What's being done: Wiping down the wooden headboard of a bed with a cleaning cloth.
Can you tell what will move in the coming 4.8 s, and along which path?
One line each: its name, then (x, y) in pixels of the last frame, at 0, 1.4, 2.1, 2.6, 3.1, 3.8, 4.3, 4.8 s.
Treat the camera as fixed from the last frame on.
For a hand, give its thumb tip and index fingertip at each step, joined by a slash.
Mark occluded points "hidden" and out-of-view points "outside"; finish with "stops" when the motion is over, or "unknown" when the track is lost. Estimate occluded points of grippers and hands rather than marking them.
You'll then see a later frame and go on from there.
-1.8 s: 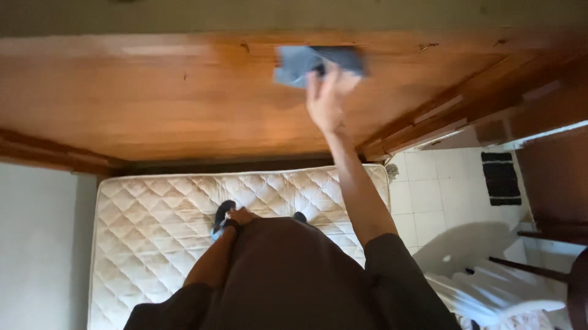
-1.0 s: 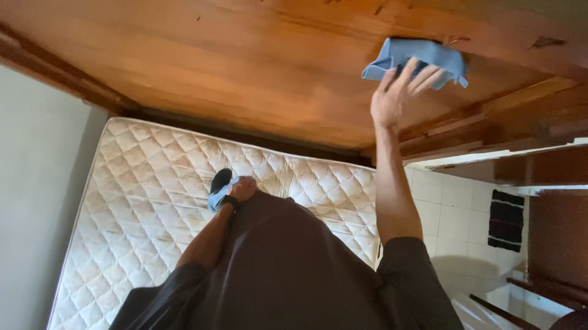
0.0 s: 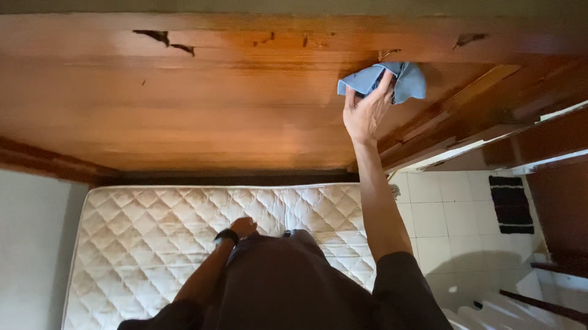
blue-grey cleaning cloth: (386, 82) (399, 109) (343, 115) (371, 117) (309, 123) (314, 101) hidden hidden
left hand: (260, 222)/(253, 223) (238, 142)/(232, 134) (241, 151)/(234, 143) (225, 157)/(213, 150) (221, 155)/(210, 146) (246, 156)/(242, 148) (232, 155)/(228, 146) (233, 157)/(228, 149)
right hand: (349, 84)/(387, 70) (366, 94)/(393, 93) (312, 93)/(332, 98) (346, 112)/(371, 100) (279, 139)/(274, 116) (294, 111)/(288, 98) unknown

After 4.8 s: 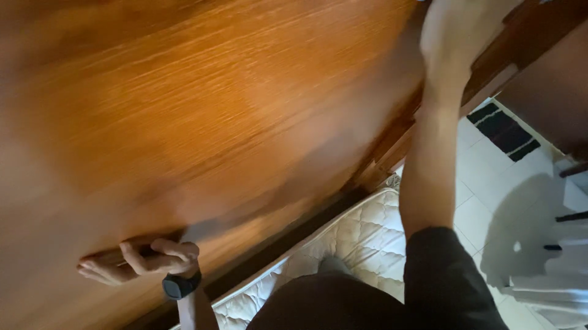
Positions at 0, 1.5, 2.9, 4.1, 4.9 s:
blue-grey cleaning cloth: hidden (351, 216) (384, 98) (324, 8) (426, 1)
left hand: (152, 247)/(125, 243) (326, 207)/(327, 216) (299, 175)/(306, 162) (170, 211)/(152, 202) (158, 222)/(137, 215)
right hand: outside (367, 202)/(368, 205) (352, 99)/(396, 80) (263, 94)/(230, 25) unknown

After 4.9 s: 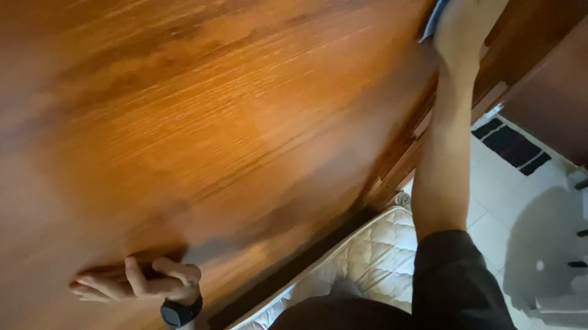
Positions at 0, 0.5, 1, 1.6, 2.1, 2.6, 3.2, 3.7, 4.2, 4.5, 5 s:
blue-grey cleaning cloth: (404, 53) (451, 47) (405, 39) (484, 27) (311, 158) (453, 84) (420, 101) (394, 151) (367, 141) (352, 138) (372, 166)
left hand: (151, 262)/(130, 257) (149, 261)/(128, 253) (154, 261)/(133, 254) (162, 261)/(144, 255) (163, 259)/(147, 252) (163, 268)/(145, 259) (167, 266)/(148, 257) (175, 264)/(156, 256) (196, 254)/(163, 258) (193, 248)/(161, 251) (207, 238)/(172, 238)

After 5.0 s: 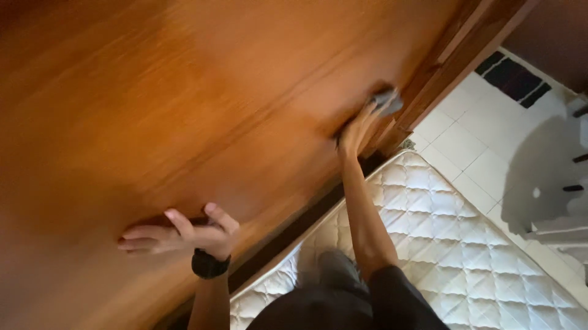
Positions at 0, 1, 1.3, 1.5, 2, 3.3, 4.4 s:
blue-grey cleaning cloth: (383, 104) (363, 107) outside outside (329, 131) (265, 92) hidden
left hand: (210, 200)/(169, 203) (253, 203)/(225, 216) (251, 203)/(222, 211) (246, 211)/(223, 209) (100, 299)/outside (112, 298)/(70, 317) (126, 273)/(78, 283)
right hand: (373, 92)/(389, 91) (339, 135)/(343, 114) outside (347, 39)/outside (307, 155)/(317, 131) (232, 120)/(218, 92) unknown

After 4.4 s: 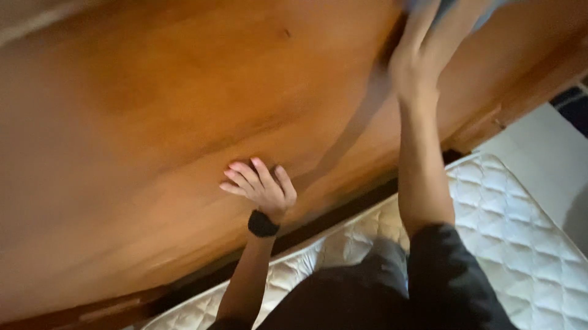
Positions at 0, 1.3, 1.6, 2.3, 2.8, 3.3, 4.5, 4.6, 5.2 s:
blue-grey cleaning cloth: hidden (392, 102) (451, 40) (368, 135) outside (404, 116) (473, 65) (504, 44) (342, 162)
left hand: (278, 166)/(256, 154) (310, 162)/(302, 146) (315, 164)/(308, 144) (317, 167)/(312, 146) (296, 185)/(297, 170) (264, 189)/(257, 176) (260, 192)/(250, 174) (261, 192)/(252, 175) (259, 205)/(252, 193)

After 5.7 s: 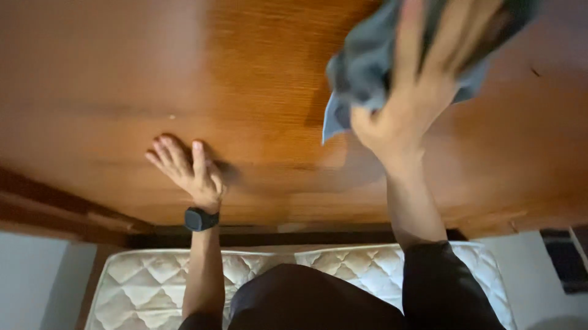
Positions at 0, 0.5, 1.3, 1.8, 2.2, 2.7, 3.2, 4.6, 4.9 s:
blue-grey cleaning cloth: (413, 57) (225, 170) (192, 97) (221, 68) (134, 169) (171, 45) (55, 174) (11, 149) (80, 210)
left hand: (208, 160)/(198, 140) (176, 185)/(163, 163) (122, 200)/(112, 180) (122, 198)/(93, 177) (127, 204)/(111, 187) (21, 245)/outside outside outside outside
right hand: (337, 81)/(401, 13) (231, 181)/(193, 163) (196, 125)/(139, 76) (208, 93)/(184, 16) (139, 176)/(76, 165) (163, 168)/(76, 142) (50, 173)/outside (44, 168)/outside (97, 210)/(25, 208)

